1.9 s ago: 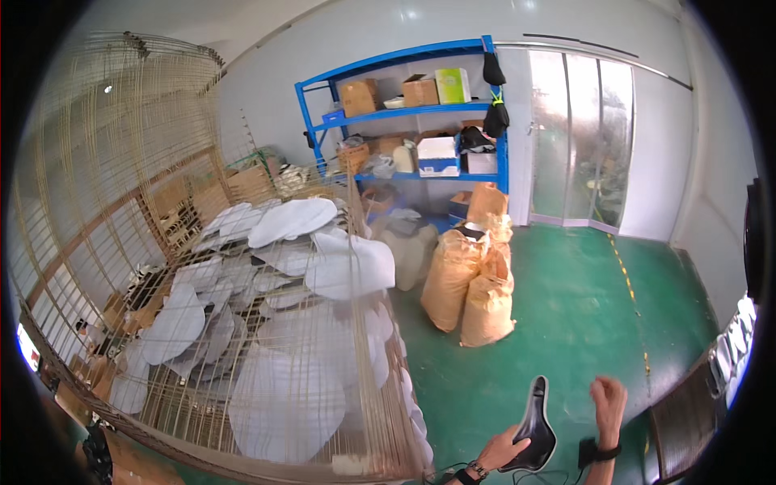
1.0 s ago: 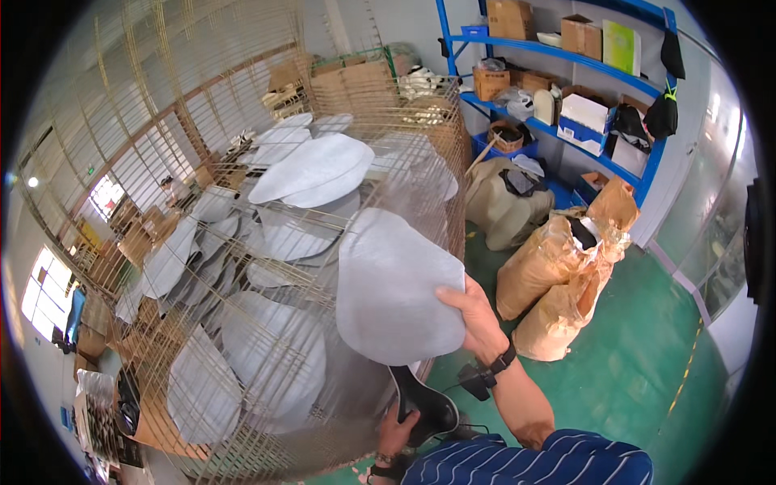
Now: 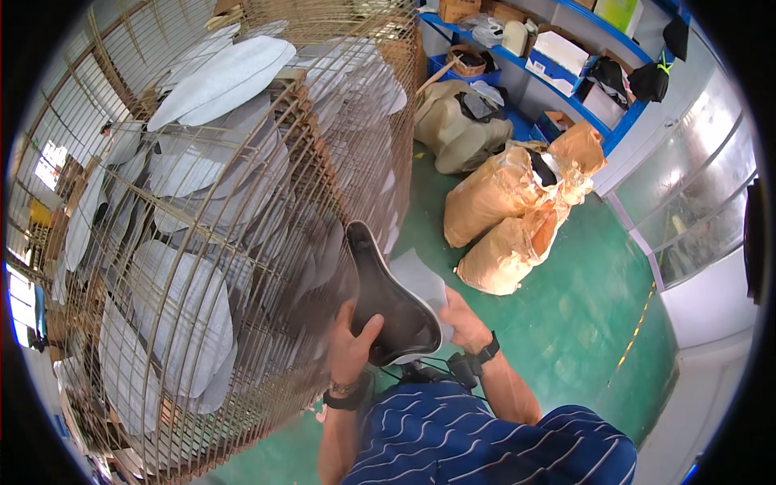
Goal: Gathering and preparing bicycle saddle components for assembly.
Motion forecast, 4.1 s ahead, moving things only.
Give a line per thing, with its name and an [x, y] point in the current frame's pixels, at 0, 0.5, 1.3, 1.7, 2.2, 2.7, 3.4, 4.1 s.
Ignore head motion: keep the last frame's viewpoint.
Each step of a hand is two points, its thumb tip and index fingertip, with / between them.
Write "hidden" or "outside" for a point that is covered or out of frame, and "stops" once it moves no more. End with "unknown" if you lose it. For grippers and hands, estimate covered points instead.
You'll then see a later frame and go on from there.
black saddle shell with white foam: [390, 309] [400, 336] [383, 331] [386, 330] [401, 319] [393, 314] [395, 317] [457, 315]
gray saddle cover sheet: [420, 285] [413, 306] [405, 307] [408, 305] [415, 293] [397, 285] [410, 287] [400, 346]
left hand: [379, 318]/[369, 299] [334, 296]/[373, 292] [359, 299]/[358, 283] [360, 300]/[354, 279] [353, 301]/[368, 290] [386, 332]/[360, 308] [390, 343]/[370, 316] [375, 349]/[366, 325]
right hand: [439, 307]/[414, 277] [430, 343]/[417, 306] [426, 341]/[412, 328] [430, 341]/[418, 327] [445, 327]/[433, 317] [437, 322]/[432, 300] [418, 323]/[419, 307] [467, 314]/[448, 311]

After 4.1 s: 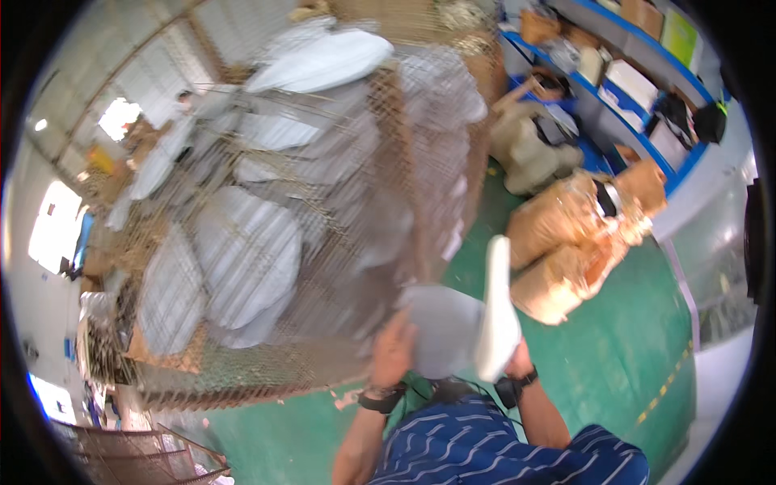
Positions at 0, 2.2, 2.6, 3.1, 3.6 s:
black saddle shell with white foam: [498, 318] [319, 425] [342, 476] [344, 474] [324, 435]
gray saddle cover sheet: [439, 330] hidden outside outside [85, 355]
right hand: [508, 318]/[491, 312] [328, 452]/[331, 448] [330, 472]/[332, 470] [333, 468]/[337, 465] [313, 426]/[319, 423]

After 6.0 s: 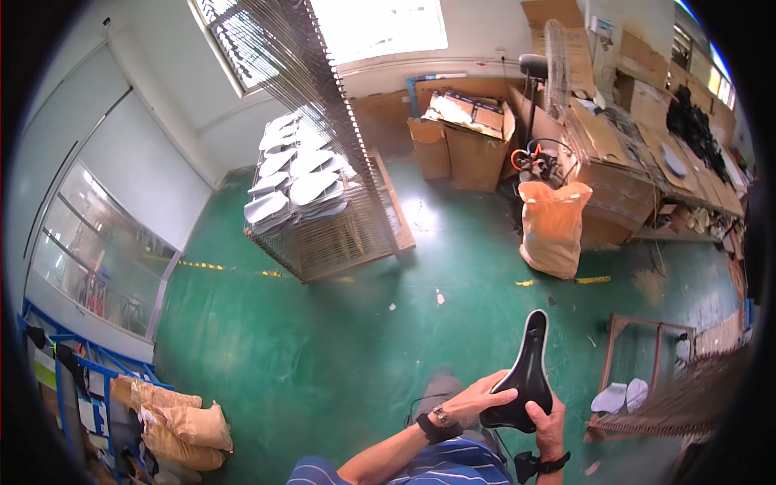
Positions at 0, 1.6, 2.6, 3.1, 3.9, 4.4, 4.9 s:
black saddle shell with white foam: [521, 386] [281, 330] [197, 415] outside outside outside outside
gray saddle cover sheet: [313, 187] [324, 192] [179, 343] [133, 484] hidden hidden hidden
left hand: [517, 390]/[524, 379] [264, 332]/[275, 332] [192, 413]/[195, 413] outside outside outside outside
right hand: [530, 404]/[533, 388] [339, 188]/[344, 192] [166, 336]/[166, 338] [109, 473]/[111, 479] unknown

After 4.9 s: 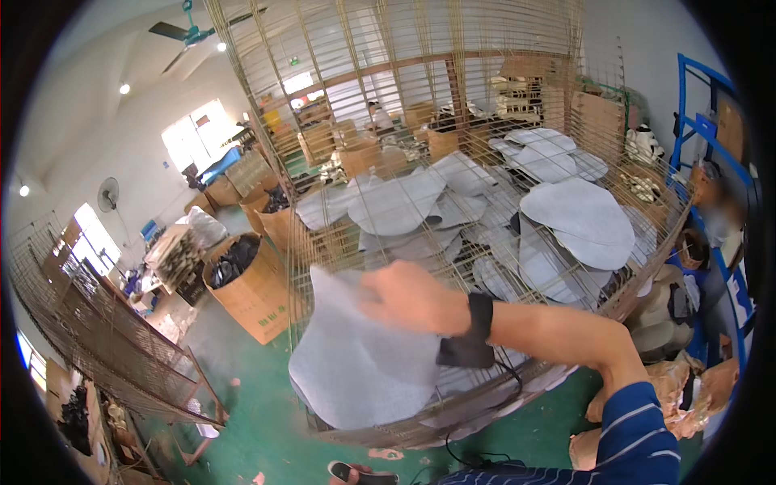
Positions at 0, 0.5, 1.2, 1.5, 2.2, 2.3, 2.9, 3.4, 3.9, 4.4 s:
black saddle shell with white foam: [360, 475] [354, 466] outside outside outside hidden hidden hidden hidden hidden
gray saddle cover sheet: [361, 356] [358, 339] [359, 349] [328, 406] hidden hidden hidden hidden hidden hidden
left hand: [353, 470]/[361, 470] [361, 465]/[368, 465] outside/[352, 480] outside outside outside unknown
right hand: [369, 302]/[379, 298] [381, 299]/[392, 291] [373, 276]/[384, 269] [354, 272]/[347, 256] outside outside unknown

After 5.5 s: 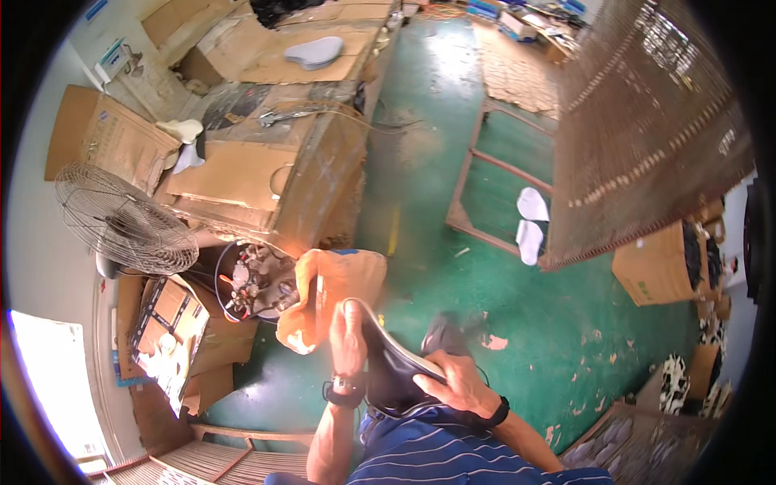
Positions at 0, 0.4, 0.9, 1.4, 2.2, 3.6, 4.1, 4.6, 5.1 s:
black saddle shell with white foam: [390, 364] [411, 210] [384, 151] [384, 82] [348, 43] [319, 59] stops
left hand: [351, 304]/[362, 309] [367, 230]/[372, 238] [350, 196]/[358, 202] [386, 92]/[381, 103] [349, 55]/[343, 56] [316, 70]/[313, 70] [314, 65]/[313, 65] [318, 55]/[315, 53] [318, 57]/[308, 58]
right hand: [416, 381]/[425, 367] [431, 214]/[441, 214] [401, 145]/[411, 150] [396, 73]/[403, 83] [363, 34]/[358, 36] [333, 42]/[330, 41] [333, 42]/[331, 41] [333, 43]/[328, 43] [330, 44]/[324, 44]

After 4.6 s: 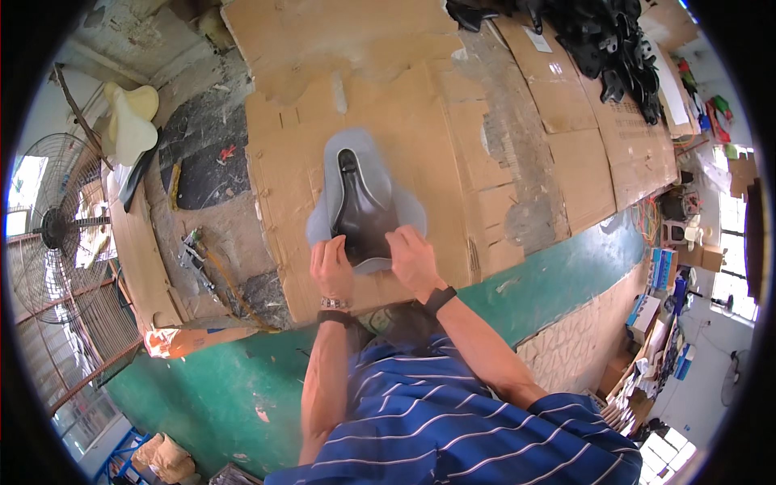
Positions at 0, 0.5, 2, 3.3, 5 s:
black saddle shell with white foam: [363, 216] [361, 211] [355, 217] [359, 219] [332, 324]
left hand: [337, 244]/[337, 237] [340, 239]/[331, 217] [346, 215]/[336, 185] [368, 267]/[367, 271] [290, 312]/[310, 287]
right hand: [396, 246]/[390, 236] [390, 240]/[391, 223] [367, 217]/[366, 186] [385, 228]/[399, 221] [349, 317]/[359, 323]

